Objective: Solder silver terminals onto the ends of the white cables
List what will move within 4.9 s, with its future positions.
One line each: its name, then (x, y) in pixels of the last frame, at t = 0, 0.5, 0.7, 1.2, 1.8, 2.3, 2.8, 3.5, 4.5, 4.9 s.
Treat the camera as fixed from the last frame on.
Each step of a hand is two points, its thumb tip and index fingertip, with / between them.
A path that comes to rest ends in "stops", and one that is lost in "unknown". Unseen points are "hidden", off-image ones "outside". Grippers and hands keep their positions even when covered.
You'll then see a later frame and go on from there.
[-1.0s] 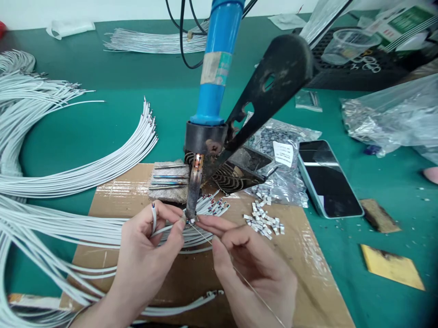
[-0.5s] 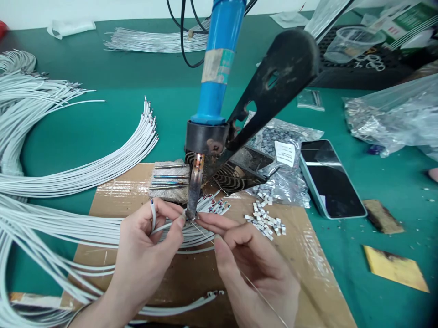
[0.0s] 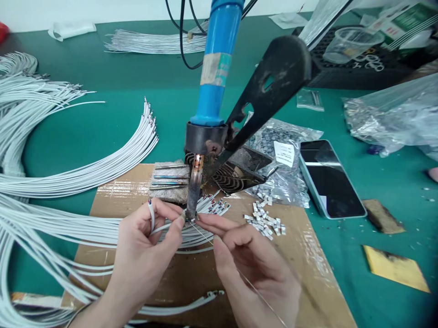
right hand: (215, 236)/(218, 257) (213, 236)/(216, 258) (213, 236)/(216, 258) (211, 235)/(215, 256) (211, 232)/(215, 251) (211, 233)/(215, 254) (211, 234)/(215, 255) (208, 234)/(212, 252) stops

